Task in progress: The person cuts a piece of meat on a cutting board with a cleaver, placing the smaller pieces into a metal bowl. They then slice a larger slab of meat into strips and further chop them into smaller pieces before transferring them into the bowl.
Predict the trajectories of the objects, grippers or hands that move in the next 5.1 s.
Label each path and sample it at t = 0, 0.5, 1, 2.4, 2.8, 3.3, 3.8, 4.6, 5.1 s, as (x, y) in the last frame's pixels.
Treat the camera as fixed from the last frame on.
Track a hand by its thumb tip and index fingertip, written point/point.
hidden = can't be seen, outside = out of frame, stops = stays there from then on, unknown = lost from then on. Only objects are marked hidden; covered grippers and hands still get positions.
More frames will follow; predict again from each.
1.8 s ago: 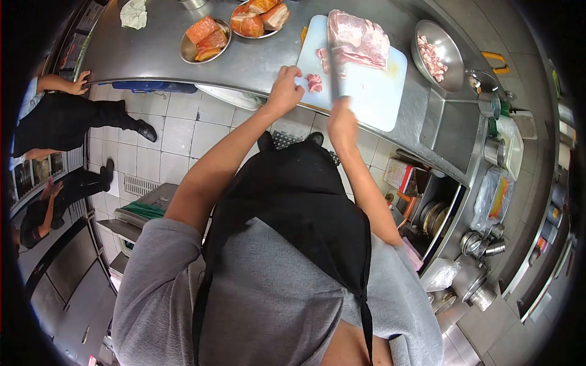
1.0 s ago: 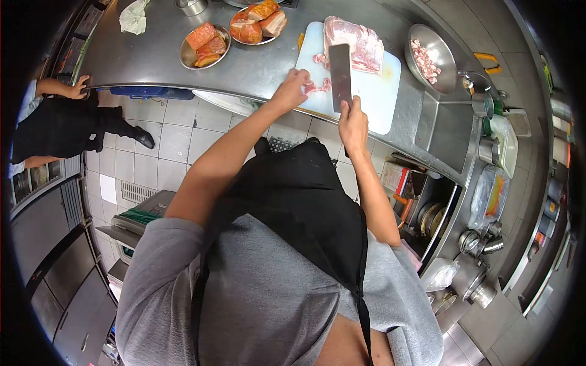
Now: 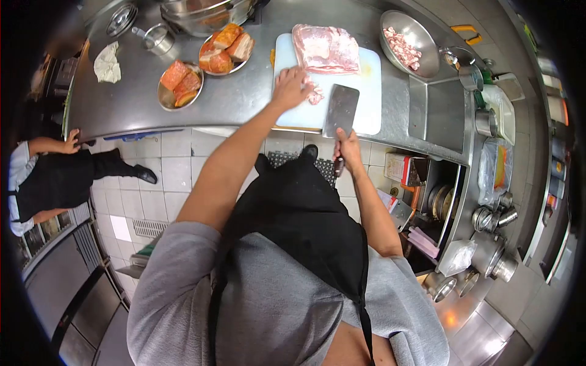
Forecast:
steel meat cleaver: (341, 112) (395, 81) (436, 82) (357, 123) (359, 99) (310, 59) (299, 47) (302, 48) (297, 43)
large raw pork slab: (326, 48) (326, 48) (319, 51) (328, 68) (321, 74) (326, 67) stops
handful of chopped pork pieces: (312, 92) (388, 54) (423, 53) hidden hidden hidden hidden hidden hidden
left hand: (311, 87)/(306, 75) (399, 63)/(394, 49) (305, 49)/(285, 51) (313, 83)/(316, 71) (309, 67)/(303, 53) (293, 60)/(293, 53) (291, 60)/(293, 53) (296, 64)/(298, 55) (293, 65)/(296, 55)
right hand: (339, 128)/(341, 132) (388, 97)/(387, 95) (431, 100)/(431, 98) (348, 142)/(349, 142) (358, 126)/(361, 127) (326, 82)/(330, 78) (309, 64)/(315, 63) (308, 75)/(314, 72) (304, 66)/(310, 63)

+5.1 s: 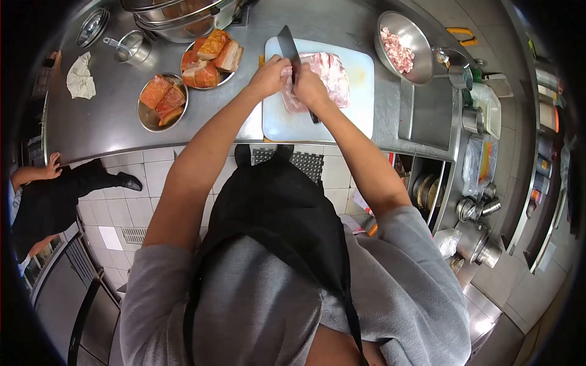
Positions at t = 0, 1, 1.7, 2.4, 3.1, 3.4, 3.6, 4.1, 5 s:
steel meat cleaver: (290, 52) (311, 111) (322, 119) (290, 75) (292, 73) (321, 50) (299, 89) (306, 110) (295, 49)
large raw pork slab: (321, 79) (316, 84) (308, 84) (314, 82) (320, 83) (305, 86) (322, 83) stops
fatty pork belly slice: hidden hidden hidden hidden (276, 98) (275, 98) (273, 102) (258, 110) (250, 105)
left hand: (285, 76)/(289, 64) (290, 95)/(280, 74) (281, 89)/(267, 78) (272, 78)/(261, 73) (266, 98)/(257, 94) (261, 95)/(254, 90) (253, 95)/(246, 91) (240, 101)/(233, 97) (293, 67)/(294, 65)
right hand: (299, 78)/(304, 74) (318, 138)/(325, 135) (328, 149)/(334, 146) (298, 99)/(304, 96) (300, 95)/(307, 91) (315, 92)/(323, 93) (309, 113)/(316, 104) (319, 132)/(325, 130) (311, 76)/(315, 70)

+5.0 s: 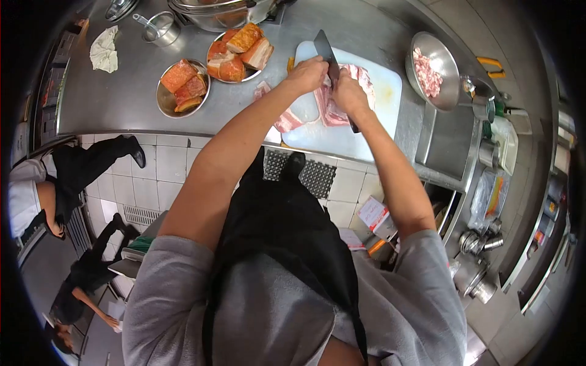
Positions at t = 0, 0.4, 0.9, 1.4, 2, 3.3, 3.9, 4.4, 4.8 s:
steel meat cleaver: (327, 57) (329, 49) (332, 54) (334, 63) (335, 78) (343, 87) (328, 73) (328, 74) (355, 52)
large raw pork slab: (346, 91) (352, 93) (352, 92) (355, 94) (355, 97) (350, 100) (348, 95) (350, 96) (341, 104)
left hand: (322, 74)/(323, 72) (328, 79)/(331, 72) (326, 79)/(326, 74) (327, 85)/(330, 77) (330, 107)/(332, 98) (318, 83)/(305, 84) (313, 85)/(303, 87) (310, 90)/(301, 91) (304, 91)/(295, 93)
right hand: (339, 86)/(343, 81) (335, 71)/(340, 72) (336, 77)/(344, 77) (340, 87)/(345, 86) (340, 107)/(347, 102) (348, 119)/(354, 114) (337, 95)/(343, 91) (336, 100)/(344, 100) (353, 84)/(362, 84)

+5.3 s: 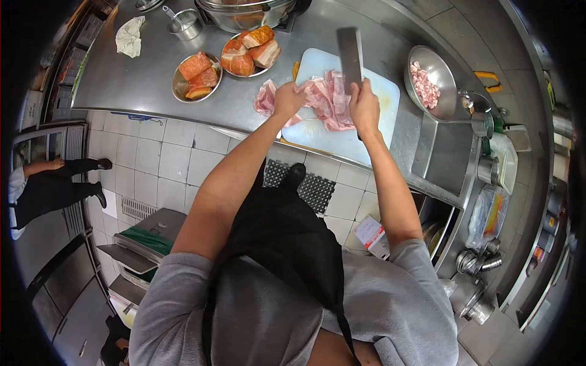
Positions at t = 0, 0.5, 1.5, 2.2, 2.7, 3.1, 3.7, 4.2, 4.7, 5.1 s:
steel meat cleaver: (351, 60) (333, 78) (328, 69) (339, 109) (336, 109) (368, 96) (349, 133) (370, 126) (394, 146) (358, 154)
large raw pork slab: (339, 101) (356, 97) (358, 102) (356, 111) (356, 111) (356, 111) (356, 111) (361, 101) (366, 92) (366, 92)
long pork rib strip: (319, 101) (321, 105) (327, 111) (323, 113) (321, 116) (324, 125) (318, 133) (270, 86) (340, 103) (317, 111)
left hand: (303, 93)/(295, 94) (306, 92)/(297, 85) (310, 99)/(306, 92) (311, 105)/(307, 98) (303, 105)/(299, 99) (307, 123)/(302, 118) (295, 125)/(292, 124) (273, 71)/(266, 70) (317, 89)/(314, 84) (268, 112)/(274, 96)
right hand: (353, 85)/(359, 87) (340, 97)/(346, 98) (339, 85)/(345, 81) (350, 133)/(353, 132) (347, 137)/(349, 132) (362, 136)/(367, 134) (360, 158)/(365, 157) (383, 147)/(385, 141) (386, 165)/(384, 170) (354, 176)/(358, 176)

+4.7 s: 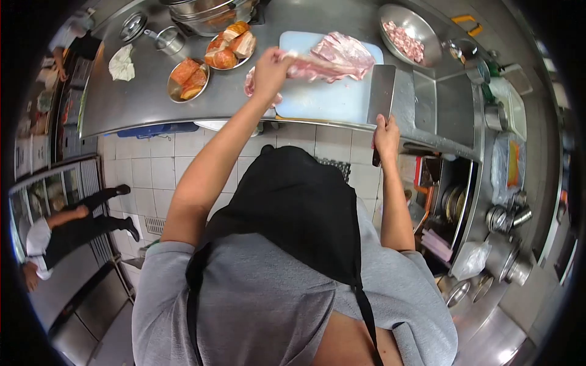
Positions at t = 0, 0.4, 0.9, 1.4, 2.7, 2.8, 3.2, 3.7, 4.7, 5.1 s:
steel meat cleaver: (382, 94) (353, 114) (359, 111) (326, 87) (368, 81) (373, 62) (335, 99) (334, 104) (327, 95) (329, 90)
long pork rib strip: (319, 68) (302, 83) (307, 85) (294, 89) (306, 94) stops
left hand: (291, 57)/(288, 55) (257, 94)/(260, 79) (313, 82)/(311, 76) (295, 80)/(288, 80) (300, 90)/(295, 85) (302, 89)/(297, 84) (306, 95)/(301, 84) (310, 89)/(301, 81) (311, 88)/(313, 80) (313, 92)/(316, 86)
right hand: (380, 115)/(380, 122) (353, 135)/(358, 136) (358, 131)/(359, 136) (337, 110)/(341, 108) (370, 108)/(375, 109) (370, 95)/(376, 97) (345, 116)/(348, 117) (337, 127)/(344, 126) (336, 118)/(341, 115) (336, 111)/(341, 107)

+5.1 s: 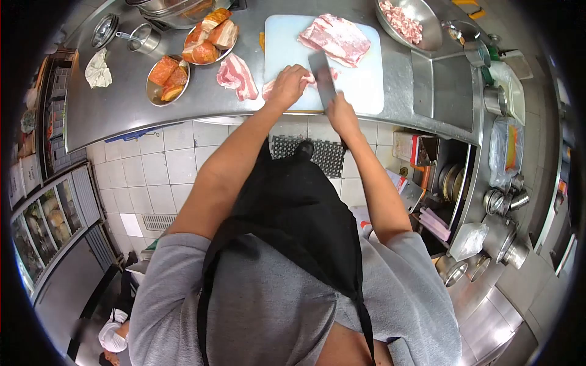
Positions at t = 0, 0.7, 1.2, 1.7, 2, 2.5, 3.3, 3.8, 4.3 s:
steel meat cleaver: (322, 79) (356, 47) (337, 57) (321, 86) (328, 80) (310, 78) (332, 74) (302, 73) (345, 58)
left hand: (305, 82)/(308, 75) (293, 87)/(289, 73) (295, 83)/(292, 70) (305, 80)/(306, 71) (307, 82)/(304, 68) (301, 85)/(301, 75) (300, 84)/(298, 73) (298, 85)/(295, 73) (305, 88)/(305, 80)
right hand: (331, 101)/(337, 97) (340, 88)/(347, 91) (346, 90)/(353, 88) (332, 111)/(336, 107) (338, 100)/(344, 98) (319, 99)/(325, 96) (341, 98)/(347, 95) (313, 103)/(320, 98) (352, 83)/(358, 83)

